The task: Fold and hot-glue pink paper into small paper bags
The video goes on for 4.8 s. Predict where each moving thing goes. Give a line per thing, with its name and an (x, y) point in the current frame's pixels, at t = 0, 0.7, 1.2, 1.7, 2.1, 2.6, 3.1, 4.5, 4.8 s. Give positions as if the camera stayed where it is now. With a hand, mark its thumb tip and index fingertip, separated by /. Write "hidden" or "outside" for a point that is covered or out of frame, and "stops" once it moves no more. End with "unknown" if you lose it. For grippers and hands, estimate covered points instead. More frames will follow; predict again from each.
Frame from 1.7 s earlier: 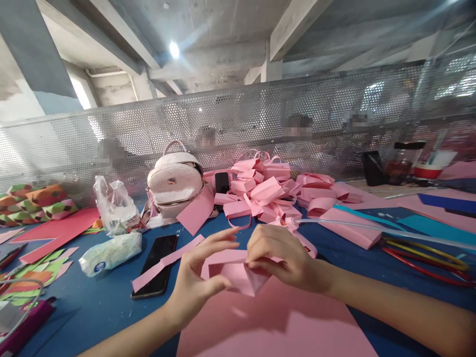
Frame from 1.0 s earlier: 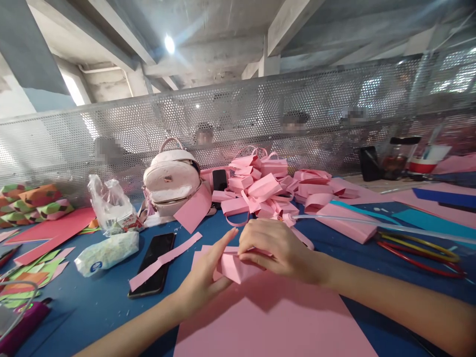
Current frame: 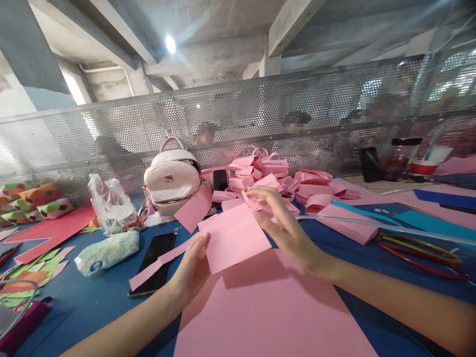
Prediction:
partly folded pink paper bag: (234, 239) (239, 261) (242, 265) (248, 251) (243, 243) (229, 237) (228, 243) (227, 239) (227, 237)
right hand: (253, 211)/(245, 197) (243, 247)/(226, 245) (243, 243)/(226, 248) (246, 215)/(233, 227) (248, 208)/(237, 223) (246, 228)/(242, 225) (241, 238)/(241, 243) (237, 248)/(245, 242) (234, 252)/(239, 245)

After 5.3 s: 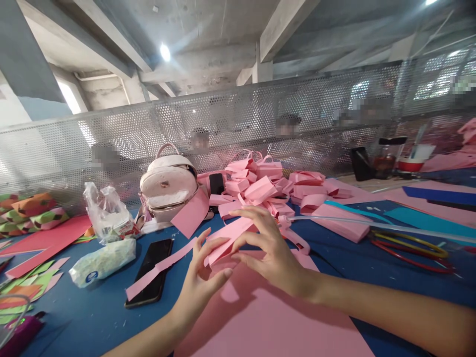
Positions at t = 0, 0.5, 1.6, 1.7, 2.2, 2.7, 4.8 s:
partly folded pink paper bag: (226, 242) (227, 243) (222, 232) stops
pink hot glue gun: (288, 228) (288, 228) (288, 220) (288, 220) (292, 221) (290, 235) (250, 233)
left hand: (233, 263)/(228, 241) (234, 264)/(228, 241) (219, 245)/(206, 224) (219, 245)/(206, 224) (218, 245)/(205, 225) (217, 246)/(204, 225) (225, 263)/(201, 223)
right hand: (232, 248)/(235, 254) (234, 246)/(238, 247) (301, 229)/(309, 235) (299, 230)/(306, 236) (305, 235)/(301, 230) (302, 245)/(291, 229) (253, 248)/(255, 252)

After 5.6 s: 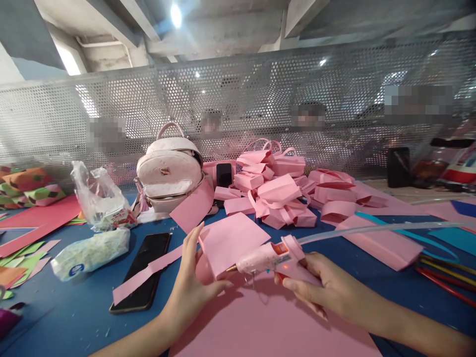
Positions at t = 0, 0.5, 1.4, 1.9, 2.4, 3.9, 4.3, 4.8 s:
pink hot glue gun: (277, 259) (279, 260) (270, 267) (271, 266) (277, 261) (287, 250) stops
right hand: (277, 276)/(283, 279) (277, 276)/(289, 282) (271, 285)/(289, 304) (273, 285)/(295, 305) (278, 278)/(299, 297) (287, 267)/(307, 280) (287, 264)/(310, 281) (289, 261)/(314, 275)

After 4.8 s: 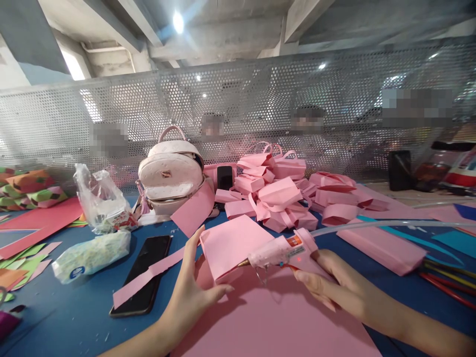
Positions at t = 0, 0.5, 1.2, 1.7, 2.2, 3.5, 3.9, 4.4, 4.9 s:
partly folded pink paper bag: (231, 247) (231, 247) (232, 249) (234, 251) (236, 254) (237, 259) (236, 259) (234, 256) (233, 255)
pink hot glue gun: (290, 251) (294, 247) (292, 253) (291, 254) (288, 258) (279, 265) (281, 263) (290, 256) (293, 254)
left hand: (232, 280)/(203, 229) (232, 280)/(203, 227) (232, 280)/(204, 230) (235, 286)/(207, 231) (235, 287)/(208, 232) (240, 291)/(214, 234) (239, 289)/(213, 232) (236, 284)/(211, 232) (235, 280)/(210, 232)
right hand: (291, 265)/(316, 279) (294, 263)/(319, 278) (295, 269)/(313, 281) (295, 270)/(315, 283) (291, 272)/(309, 284) (285, 282)/(292, 286) (288, 278)/(288, 276) (291, 270)/(293, 268) (296, 267)/(290, 262)

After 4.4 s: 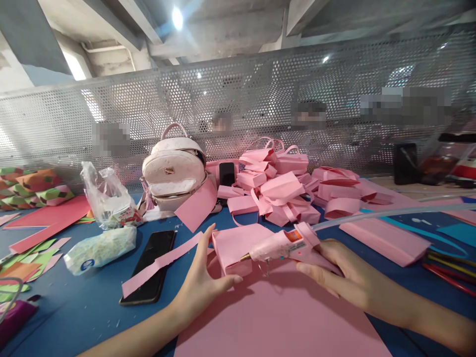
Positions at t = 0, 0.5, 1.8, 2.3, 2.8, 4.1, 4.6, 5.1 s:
partly folded pink paper bag: (237, 248) (237, 247) (224, 232) (225, 233) (225, 234) (235, 239) (230, 244) (233, 246)
pink hot glue gun: (292, 245) (294, 243) (310, 212) (303, 232) (301, 236) stops
left hand: (240, 273)/(214, 226) (238, 269)/(213, 226) (222, 250)/(200, 219) (223, 251)/(201, 220) (223, 252)/(202, 221) (211, 245)/(210, 227) (223, 247)/(217, 231) (227, 256)/(220, 228)
right hand: (293, 259)/(295, 258) (298, 255)/(292, 252) (306, 227)/(325, 249) (301, 241)/(310, 254) unknown

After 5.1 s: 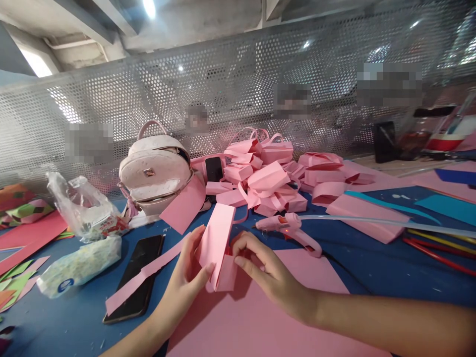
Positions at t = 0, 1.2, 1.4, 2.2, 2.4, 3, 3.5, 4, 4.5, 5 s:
partly folded pink paper bag: (217, 246) (215, 260) (214, 256) (216, 255) (219, 252) (221, 245) (225, 242) stops
left hand: (211, 258)/(204, 228) (207, 267)/(192, 291) (208, 266)/(192, 292) (210, 261)/(202, 283) (201, 257)/(210, 268) (213, 274)/(222, 263) (212, 270)/(222, 262) (214, 272)/(222, 265) (214, 273)/(223, 268) (216, 276)/(221, 276)
right hand: (235, 254)/(235, 261) (221, 292)/(223, 293) (219, 294)/(223, 295) (218, 289)/(223, 291) (222, 274)/(227, 280) (232, 251)/(237, 256) (226, 262)/(232, 271) (227, 260)/(229, 269) stops

